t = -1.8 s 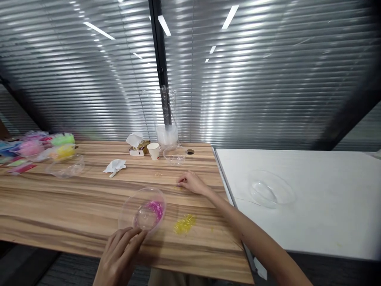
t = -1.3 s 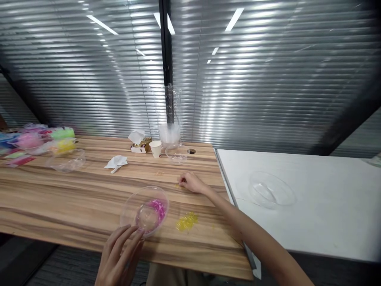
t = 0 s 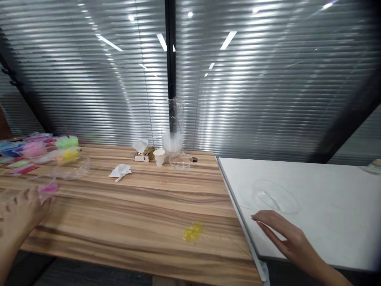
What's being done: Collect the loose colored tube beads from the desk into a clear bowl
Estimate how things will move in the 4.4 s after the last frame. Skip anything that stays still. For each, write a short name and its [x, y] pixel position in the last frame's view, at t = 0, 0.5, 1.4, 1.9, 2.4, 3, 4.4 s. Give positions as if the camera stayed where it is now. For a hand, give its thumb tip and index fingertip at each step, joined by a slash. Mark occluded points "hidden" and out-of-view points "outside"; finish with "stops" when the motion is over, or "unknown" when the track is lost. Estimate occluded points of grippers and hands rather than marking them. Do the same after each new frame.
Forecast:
clear bowl with pink beads: [84, 203] [33, 186] hidden hidden hidden hidden hidden
empty clear plastic bowl: [274, 197] [276, 198] [265, 199] [260, 195] [261, 194] [261, 194] outside
right hand: [263, 226]/[253, 220] [279, 225]/[275, 207] [263, 206]/[258, 198] [254, 211]/[247, 200] [201, 193]/[197, 184] [208, 207]/[201, 193] outside

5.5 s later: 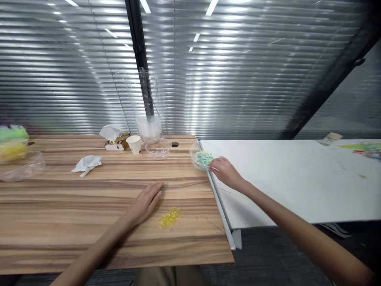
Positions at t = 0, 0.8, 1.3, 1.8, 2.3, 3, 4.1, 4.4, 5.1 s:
clear bowl with blue-green beads: [202, 156] [192, 159] stops
left hand: [160, 195]/[165, 184] [154, 186]/[159, 181] [151, 183]/[155, 178] [152, 182]/[154, 178] [153, 184]/[156, 180] [154, 183]/[157, 181] [155, 186]/[160, 182] [155, 187]/[161, 184] [143, 180]/[147, 178]
right hand: [211, 167]/[208, 169] [177, 185]/[172, 178] [185, 192]/[180, 177] [180, 194]/[173, 181] [181, 188]/[173, 180] [185, 178]/[184, 181] [171, 187]/[171, 189] [175, 190]/[167, 183] [146, 212]/[146, 192]

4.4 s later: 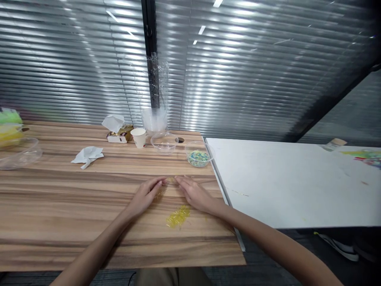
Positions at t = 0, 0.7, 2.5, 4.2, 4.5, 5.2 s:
empty clear plastic bowl: [164, 142] [164, 142] hidden [86, 202] [85, 190] [85, 190]
clear bowl with blue-green beads: [198, 156] [198, 156] [198, 156] [196, 156] [204, 167] [200, 216]
left hand: [163, 183]/[168, 180] [150, 175]/[153, 173] unknown
right hand: [183, 188]/[174, 180] [154, 209]/[152, 188] [136, 227]/[129, 204] [207, 165]/[203, 161] [219, 184]/[218, 185] unknown

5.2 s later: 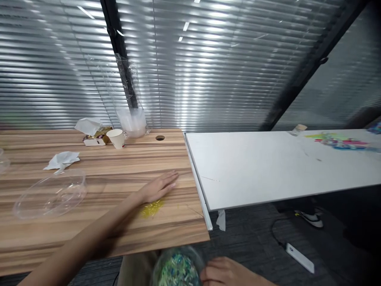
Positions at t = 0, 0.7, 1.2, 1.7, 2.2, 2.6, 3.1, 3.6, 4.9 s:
clear bowl with blue-green beads: [174, 209] [169, 269] [171, 271] [200, 280] [183, 273] [184, 276] [183, 276] [179, 280] [160, 177]
pile of yellow tube beads: [152, 208] [158, 217] [163, 229] [171, 246] [183, 269] [183, 269] [183, 269] outside [161, 182]
left hand: [175, 187]/[180, 177] [159, 210]/[173, 209] [172, 231]/[180, 209] [195, 269]/[204, 242] outside outside outside [139, 235]/[155, 226] [145, 163]/[152, 161]

